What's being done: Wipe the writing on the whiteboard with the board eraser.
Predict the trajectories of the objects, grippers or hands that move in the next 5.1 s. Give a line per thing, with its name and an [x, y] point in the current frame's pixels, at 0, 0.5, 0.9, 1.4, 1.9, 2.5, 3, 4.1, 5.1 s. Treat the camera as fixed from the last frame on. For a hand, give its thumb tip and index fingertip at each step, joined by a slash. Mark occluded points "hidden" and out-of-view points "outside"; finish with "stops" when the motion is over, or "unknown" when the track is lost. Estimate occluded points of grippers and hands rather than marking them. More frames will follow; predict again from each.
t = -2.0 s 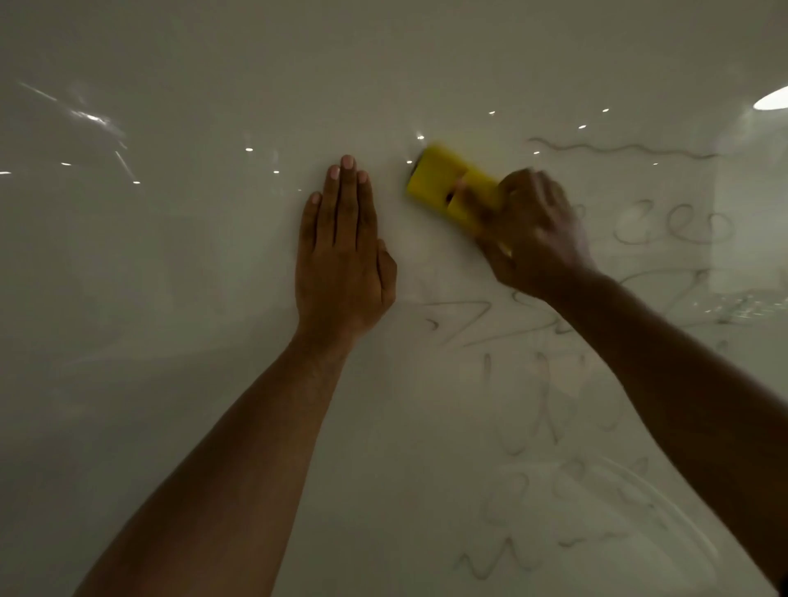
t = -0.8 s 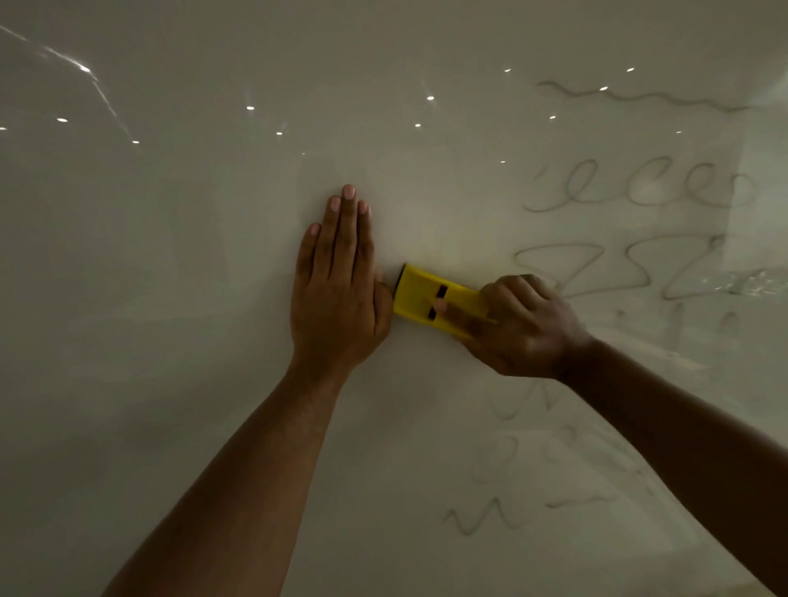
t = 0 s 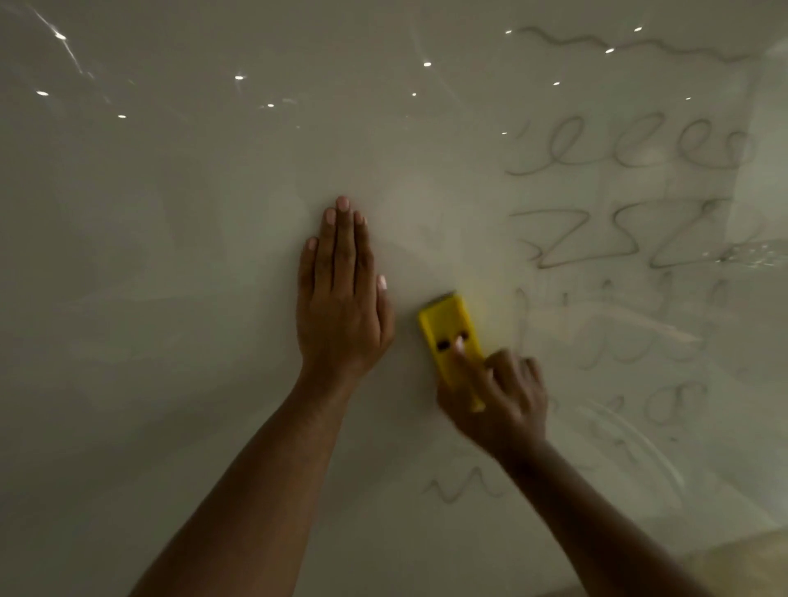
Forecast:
yellow board eraser: [454, 348] [479, 339] [470, 424] [436, 541] [455, 522] [520, 310] [512, 322] [587, 35] [598, 130]
left hand: [373, 275]/[349, 217] [393, 315]/[376, 262] [398, 324]/[383, 274] [419, 360]/[410, 311] [418, 361]/[410, 311] [417, 362]/[411, 310] [427, 349]/[417, 299] [501, 223]/[474, 128] [512, 214]/[485, 131]
right hand: [447, 381]/[459, 345] [469, 366]/[486, 326] [474, 444]/[464, 414] [463, 538]/[439, 526] [477, 527]/[455, 501] [514, 336]/[532, 295] [514, 337]/[524, 298] [573, 78]/[615, 4] [588, 162]/[617, 103]

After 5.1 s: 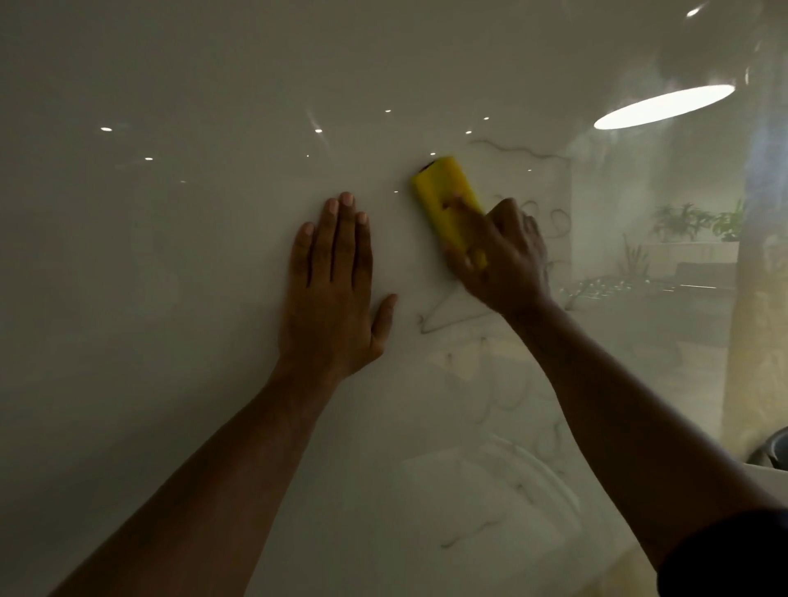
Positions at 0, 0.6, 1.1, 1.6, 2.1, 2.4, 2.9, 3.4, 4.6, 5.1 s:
yellow board eraser: [453, 209] [448, 258] [485, 302] [487, 305] [479, 391] [492, 418] [518, 439] [455, 532] [548, 494] [518, 494]
left hand: [389, 285]/[353, 210] [392, 281]/[360, 213] [394, 286]/[363, 224] [400, 295]/[370, 235] [431, 344]/[414, 289] [433, 348]/[415, 292] [440, 362]/[424, 308] [456, 391]/[450, 339] [458, 395]/[453, 344] [488, 430]/[489, 380]
right hand: [450, 236]/[465, 188] [450, 282]/[461, 240] [478, 320]/[500, 284] [472, 330]/[495, 292] [489, 403]/[503, 363] [489, 438]/[499, 400] [488, 467]/[509, 432] [453, 553]/[456, 512] [531, 509]/[560, 492] [504, 513]/[527, 487]

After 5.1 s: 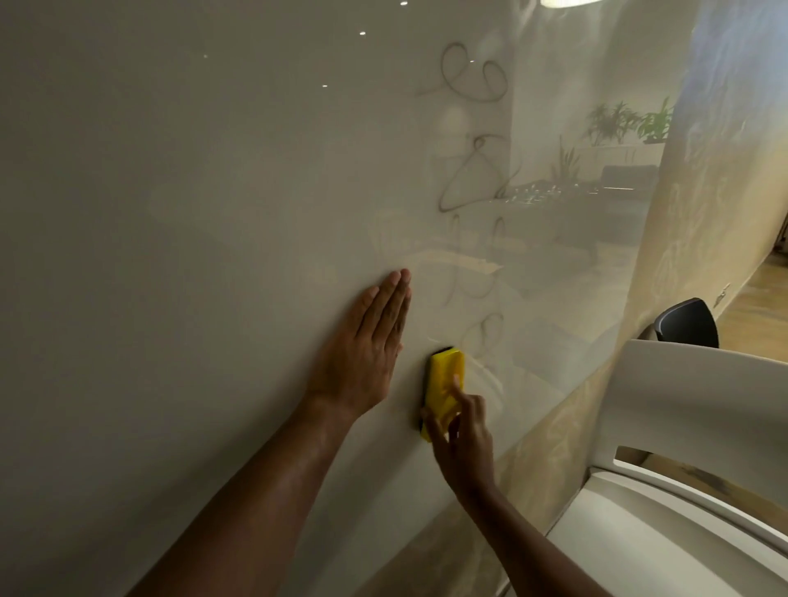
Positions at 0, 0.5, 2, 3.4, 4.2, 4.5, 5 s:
yellow board eraser: [443, 391] [471, 364] [458, 332] [478, 319] [468, 247] [462, 213] [513, 221]
left hand: [410, 334]/[409, 280] [429, 338]/[429, 287] [435, 267]/[438, 206] [434, 261]/[439, 199] [421, 230]/[429, 154] [420, 207]/[422, 128] [412, 190]/[420, 111]
right hand: [430, 410]/[452, 384] [457, 378]/[490, 355] [456, 349]/[483, 322] [457, 321]/[488, 301] [466, 265]/[492, 229] [453, 243]/[478, 202] [488, 237]/[516, 205]

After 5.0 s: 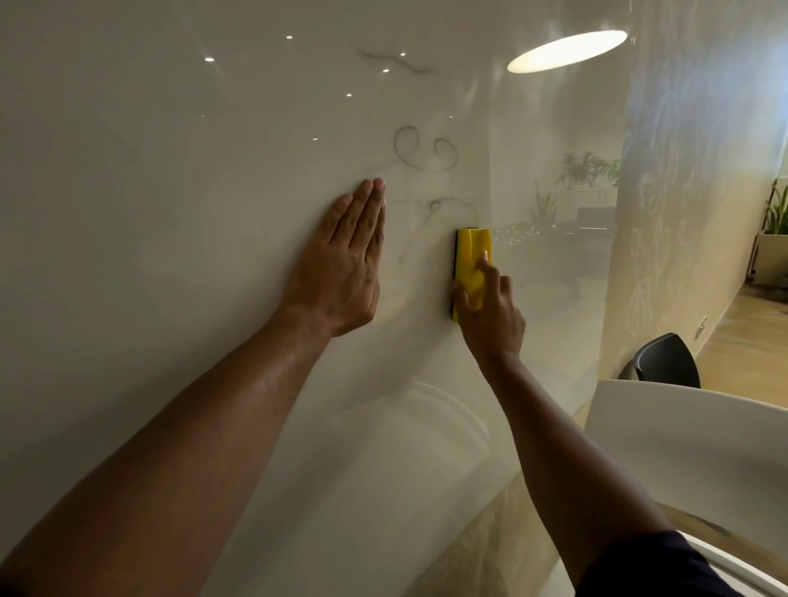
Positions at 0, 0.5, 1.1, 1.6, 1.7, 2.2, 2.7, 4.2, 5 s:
yellow board eraser: [473, 273] [465, 243] [474, 274] [429, 267] [477, 270] [441, 212] [447, 162] [387, 253] [476, 139]
left hand: [372, 251]/[375, 184] [372, 250]/[375, 184] [370, 254]/[376, 184] [371, 253]/[377, 185] [370, 254]/[376, 186] [378, 233]/[378, 157] [379, 208]/[364, 118] [341, 163]/[312, 67] [335, 182]/[312, 88]
right hand: [451, 288]/[475, 258] [449, 259]/[475, 227] [459, 278]/[490, 261] [436, 287]/[460, 252] [462, 276]/[494, 256] [441, 233]/[465, 197] [430, 176]/[462, 142] [401, 280]/[393, 241] [454, 134]/[488, 111]

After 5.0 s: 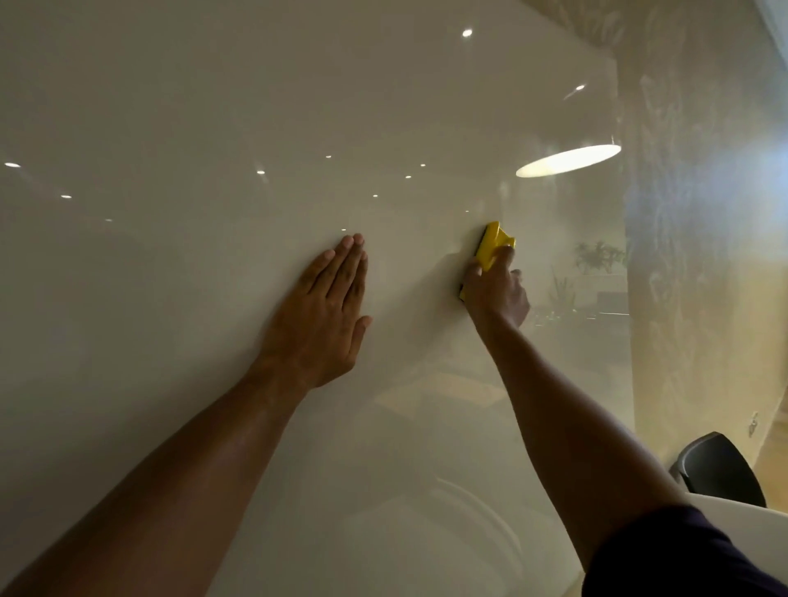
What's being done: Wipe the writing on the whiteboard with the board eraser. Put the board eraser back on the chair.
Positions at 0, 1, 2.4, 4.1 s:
yellow board eraser: [488, 260] [463, 254] [366, 460] outside
left hand: [368, 302]/[355, 236] [359, 297]/[342, 233] [315, 460]/[327, 399] outside
right hand: [468, 256]/[497, 238] [447, 270]/[475, 244] [333, 470]/[369, 426] outside

